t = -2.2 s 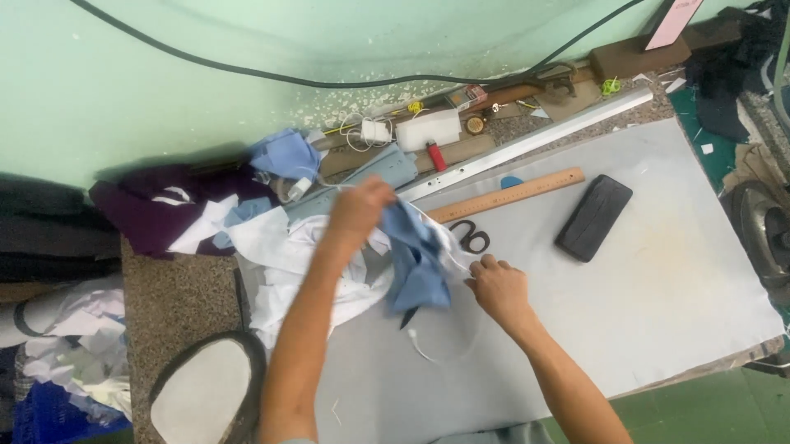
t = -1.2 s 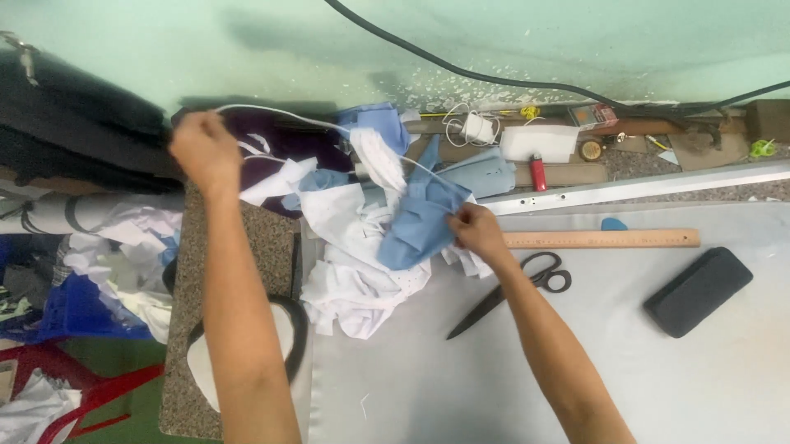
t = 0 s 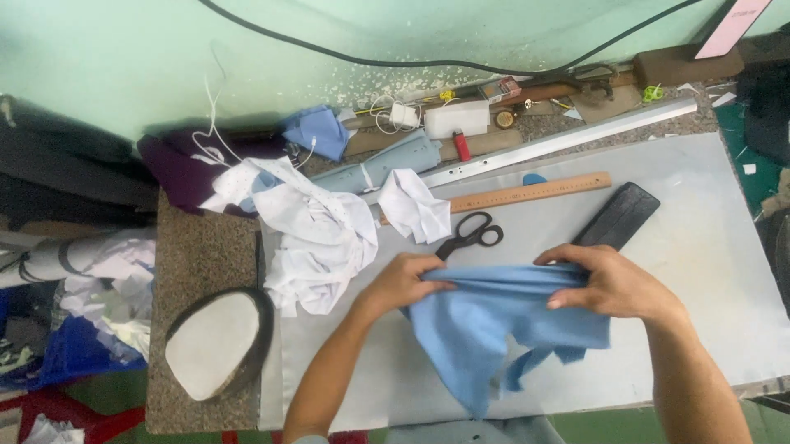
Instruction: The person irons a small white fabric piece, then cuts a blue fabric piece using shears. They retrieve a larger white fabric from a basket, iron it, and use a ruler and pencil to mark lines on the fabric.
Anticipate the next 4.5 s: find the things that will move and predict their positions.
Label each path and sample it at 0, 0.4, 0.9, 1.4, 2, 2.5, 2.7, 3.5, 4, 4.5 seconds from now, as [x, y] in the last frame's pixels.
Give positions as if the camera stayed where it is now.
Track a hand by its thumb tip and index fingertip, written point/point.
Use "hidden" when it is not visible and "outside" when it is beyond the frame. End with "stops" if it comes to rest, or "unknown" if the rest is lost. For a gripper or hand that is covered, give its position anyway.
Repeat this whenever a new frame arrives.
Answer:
large light blue fabric piece: [500, 318] [487, 274] [464, 312] [468, 317] [444, 391] [436, 345] [423, 337] [411, 346] stops
black tailor's shears: [459, 241] [459, 241] [459, 241] [459, 241] [459, 241] [459, 241] [459, 241] [467, 257] [637, 332] [585, 326]
left hand: [456, 286]/[448, 279] [384, 315]/[395, 306] [424, 373]/[417, 361] [452, 373]/[446, 374] [335, 349]/[331, 351] [467, 348]/[445, 323] [476, 355]/[448, 326] [519, 362]/[497, 337] [506, 353]/[473, 335] [519, 338]/[477, 337]
right hand: [545, 297]/[540, 265] [609, 274]/[595, 268] [561, 346]/[558, 329] [514, 338]/[513, 312] [579, 356]/[564, 342] [545, 311]/[545, 288] [523, 292]/[517, 276] [504, 261]/[482, 243] [677, 349]/[692, 348] [609, 339]/[622, 343]

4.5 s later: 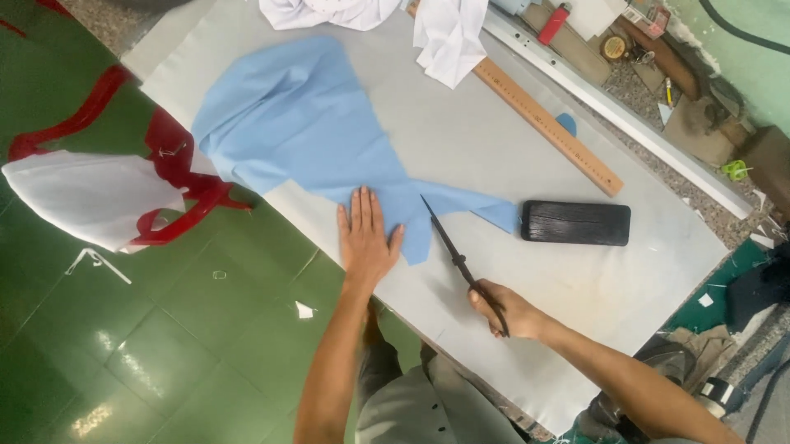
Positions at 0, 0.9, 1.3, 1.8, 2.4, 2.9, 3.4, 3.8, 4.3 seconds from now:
large light blue fabric piece: [315, 136] [315, 134] [321, 136] [343, 154] [360, 141] stops
small light blue fabric scrap: hidden [455, 212] [264, 15] outside stops
black tailor's shears: [460, 261] [449, 125] stops
stack of small white rectangular pieces: [592, 12] [592, 12] [592, 12] [592, 12] [592, 12] [592, 12] outside [465, 170] [428, 243]
left hand: [403, 227]/[374, 195] [435, 214]/[431, 177] outside [355, 154]/[360, 126] [349, 142]/[347, 101] [374, 136]/[368, 90] [371, 139]/[363, 94] [391, 156]/[392, 120] [427, 235]/[416, 240]
right hand: [465, 290]/[468, 306] [454, 163]/[463, 133] [459, 199]/[475, 184] [450, 256]/[460, 257] [445, 248]/[464, 237] [565, 67]/[560, 43] [592, 10]/outside [475, 168]/[482, 169] [441, 247]/[449, 241]

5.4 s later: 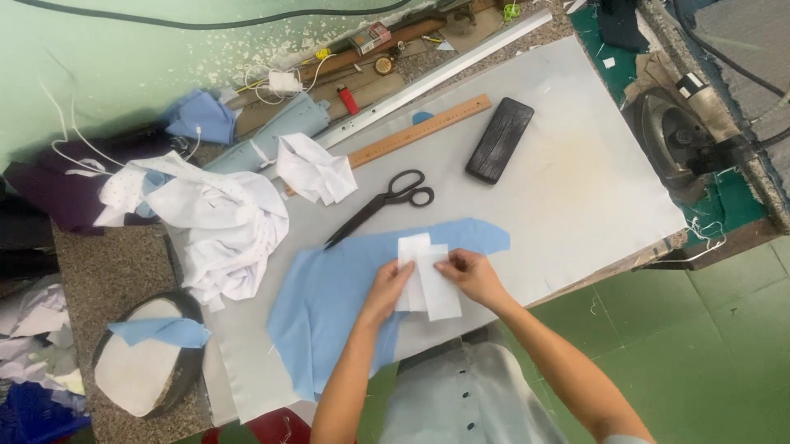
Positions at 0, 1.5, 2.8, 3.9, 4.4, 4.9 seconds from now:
large light blue fabric piece: [339, 296] [453, 189] [358, 56] stops
stack of small white rectangular pieces: [427, 276] [452, 252] [341, 76] stops
wooden ruler: [402, 138] [402, 138] [402, 138] [408, 132] [412, 137] [417, 116]
blue tailor's chalk: [422, 117] [422, 117] [422, 117] [435, 109] [433, 109] [493, 101]
left hand: [418, 260]/[421, 260] [415, 180]/[414, 188] [376, 183]/[372, 178] [390, 155]/[387, 147] [388, 157]/[381, 148] [428, 150]/[419, 137]
right hand: [437, 270]/[441, 266] [437, 234]/[437, 234] [450, 133]/[451, 108] [428, 117]/[433, 109] [433, 123]/[429, 110] [492, 107]/[489, 103]

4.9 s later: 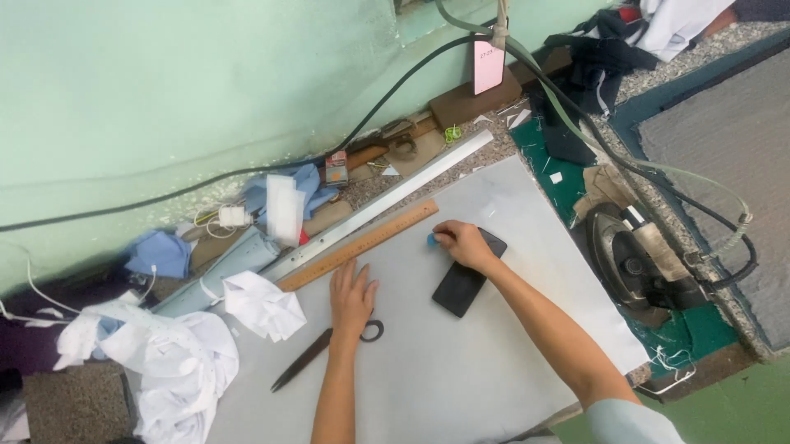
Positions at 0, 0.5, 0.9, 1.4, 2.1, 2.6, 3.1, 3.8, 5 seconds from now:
blue tailor's chalk: [432, 239] [598, 314] outside [687, 338] hidden hidden [699, 379] hidden hidden
wide white fabric sheet: hidden hidden hidden hidden hidden hidden hidden [434, 325] [444, 377]
left hand: [375, 280]/[367, 265] [492, 349]/[493, 332] [697, 433]/[685, 381] [638, 391]/[646, 372] outside outside outside outside/[417, 439] outside/[444, 438]
right hand: [437, 235]/[436, 228] [600, 319]/[601, 311] [774, 412]/[789, 409] [678, 334]/[691, 335] outside outside outside [463, 320]/[459, 305] [440, 357]/[440, 353]

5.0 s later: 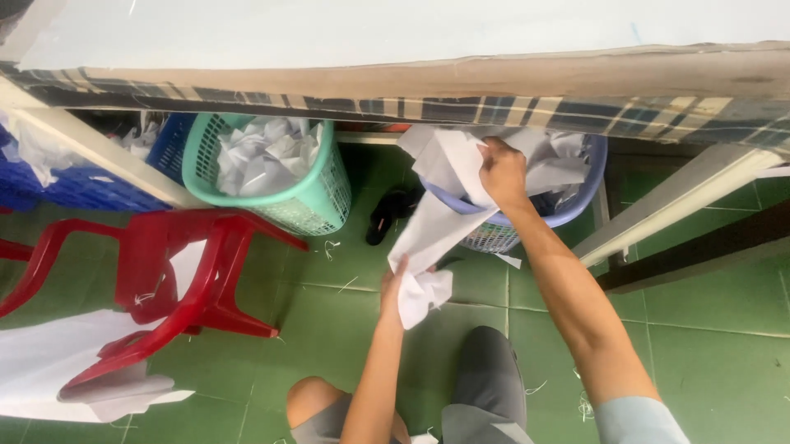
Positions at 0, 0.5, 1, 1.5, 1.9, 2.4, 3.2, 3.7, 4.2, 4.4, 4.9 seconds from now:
wide white fabric sheet: [475, 150] [457, 222] [546, 244] [551, 285] [545, 193] [542, 191] [536, 196] stops
narrow white fabric scrap: [423, 259] [385, 239] [412, 245] [418, 263] hidden hidden hidden hidden hidden hidden hidden
mint green plastic basket: [265, 166] [265, 166] [265, 166] [265, 166] [265, 166] [272, 167] [294, 218] stops
large folded white fabric: hidden hidden hidden hidden hidden hidden [326, 220] [275, 195] [138, 238] [124, 253] [190, 276]
left hand: [426, 245]/[419, 260] [403, 262]/[393, 266] [411, 271]/[416, 273] [426, 272]/[400, 249] [492, 182]/[467, 150] [320, 210]/[301, 182] [316, 306]/[314, 284] [288, 234]/[268, 224] [164, 272]/[136, 275] [161, 286]/[131, 294] [207, 309]/[189, 311]
right hand: [480, 143]/[480, 143] [464, 224]/[493, 193] [616, 253]/[632, 229] [612, 327]/[601, 327] [522, 146]/[539, 153] [498, 175]/[504, 171] [332, 224]/[332, 202] [284, 204]/[261, 197] [302, 274]/[292, 264] [315, 230]/[302, 226] [346, 290]/[361, 279]

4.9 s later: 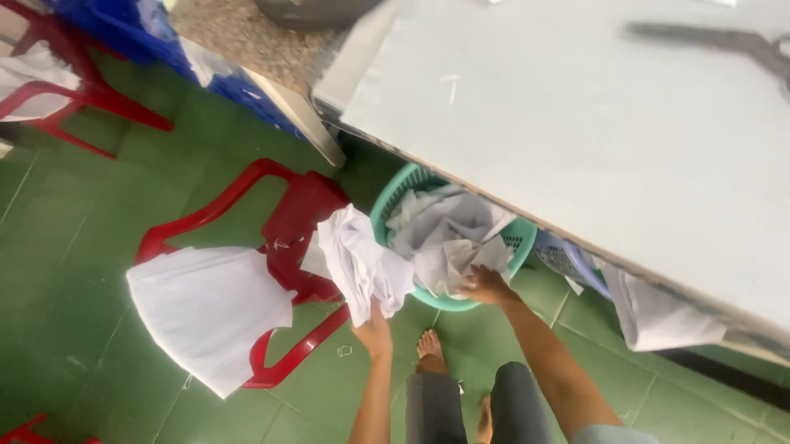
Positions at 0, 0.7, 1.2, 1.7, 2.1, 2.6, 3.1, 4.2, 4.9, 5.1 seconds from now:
black tailor's shears: [734, 42] [734, 42] [734, 42] [734, 42] [734, 42] [734, 42] [751, 9] outside stops
large folded white fabric: [363, 261] [334, 276] [326, 287] [321, 256] [661, 137] [714, 130] [719, 122] outside outside outside
left hand: [376, 296]/[359, 289] [349, 300]/[336, 302] [340, 321]/[325, 320] [328, 290]/[315, 276] [632, 151]/[567, 151] [673, 127]/[629, 119] [680, 119]/[622, 115] [754, 112]/[677, 124] [645, 115]/[607, 106] [700, 103]/[642, 74]
right hand: [456, 291]/[463, 278] [499, 221]/[498, 221] [479, 278]/[468, 272] [469, 327]/[466, 281] outside outside [751, 30]/[763, 12] outside outside outside

